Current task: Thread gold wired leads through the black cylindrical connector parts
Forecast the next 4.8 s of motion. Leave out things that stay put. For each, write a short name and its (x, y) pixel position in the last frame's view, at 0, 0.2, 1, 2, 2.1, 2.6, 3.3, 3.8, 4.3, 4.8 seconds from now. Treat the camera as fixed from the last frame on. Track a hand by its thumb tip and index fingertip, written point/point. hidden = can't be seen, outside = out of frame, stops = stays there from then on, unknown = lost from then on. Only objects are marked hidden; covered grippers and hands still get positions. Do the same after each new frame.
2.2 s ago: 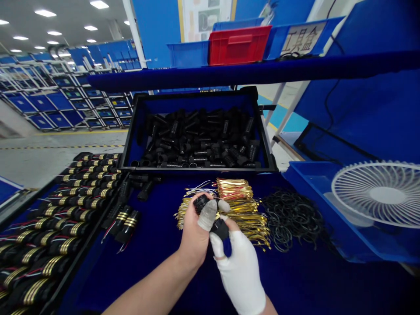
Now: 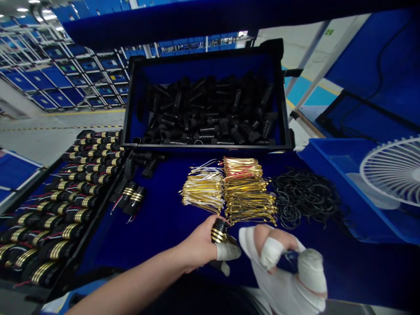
black cylindrical connector with gold bands: (220, 233) (219, 233) (221, 235) (253, 226) (248, 221) (258, 214) (266, 227) (257, 219) (251, 208) (253, 208)
black rubber ring: hidden hidden hidden (316, 202) (333, 202) (279, 222) (277, 222) hidden hidden hidden
black rubber ring: hidden hidden hidden hidden hidden hidden hidden (307, 206) (300, 209) (271, 221)
small dark hand tool: (289, 260) (281, 263) (279, 271) hidden hidden hidden hidden hidden hidden hidden
left hand: (244, 262)/(229, 228) (241, 264)/(228, 230) (235, 275)/(229, 229) (260, 206)/(262, 208) (257, 204)/(257, 205) (293, 234)/(265, 196) (290, 239)/(288, 209) (277, 221)/(262, 200) (275, 220)/(251, 190) (278, 226)/(257, 189)
right hand: (316, 255)/(270, 269) (307, 267)/(263, 279) (310, 279)/(261, 292) (319, 203)/(318, 201) (344, 202)/(345, 202) (286, 233)/(290, 231) (271, 233)/(272, 216) (310, 206)/(311, 204) (315, 212)/(318, 210) (280, 233)/(272, 225)

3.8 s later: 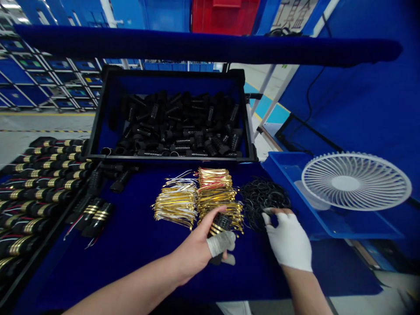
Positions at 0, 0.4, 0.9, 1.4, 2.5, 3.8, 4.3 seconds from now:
black cylindrical connector with gold bands: (220, 230) (216, 219) (215, 219) (224, 254) (218, 227) (208, 256) (193, 251)
black rubber ring: (266, 213) (259, 217) (233, 231) (232, 245) hidden hidden hidden
black rubber ring: hidden hidden hidden hidden (234, 232) (216, 242) hidden
left hand: (234, 231)/(227, 210) (233, 230)/(219, 201) (234, 236)/(222, 200) (229, 232)/(234, 221) (240, 247)/(221, 203) (208, 220)/(234, 244) (192, 215)/(222, 243)
right hand: (267, 213)/(269, 211) (269, 218)/(272, 217) (241, 242)/(234, 235) (223, 257)/(222, 232) (247, 242)/(243, 236) (214, 249)/(211, 234) (196, 251)/(202, 234)

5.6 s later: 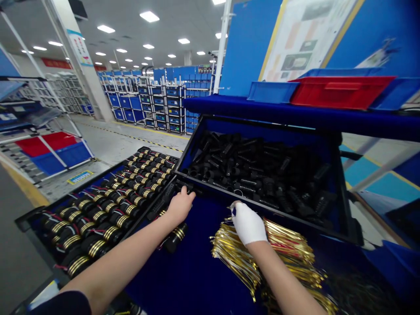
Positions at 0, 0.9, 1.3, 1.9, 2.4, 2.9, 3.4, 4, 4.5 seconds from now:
plain black cylindrical connector: (189, 190) (194, 231) (205, 240) (226, 263) (240, 271) outside outside outside outside
gold lead with white wire: hidden (238, 224) (272, 215) (238, 258) (254, 276) outside outside outside outside
left hand: (194, 203)/(194, 198) (193, 210)/(202, 224) (202, 216)/(214, 230) (221, 230)/(236, 247) (270, 290)/(247, 267) (278, 299)/(281, 310) outside outside outside
right hand: (232, 212)/(234, 209) (247, 231)/(241, 228) (285, 217)/(287, 215) (239, 258)/(239, 270) (249, 280)/(249, 285) outside/(296, 302) unknown

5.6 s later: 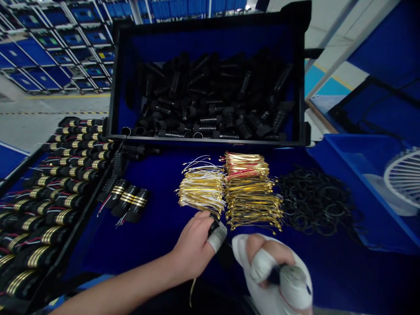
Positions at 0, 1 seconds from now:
plain black cylindrical connector: (220, 242) (195, 222)
gold lead with white wire: (194, 285) (217, 213)
left hand: (220, 231)/(215, 241) (188, 198)/(204, 205)
right hand: (291, 270)/(256, 282) (328, 199)/(320, 192)

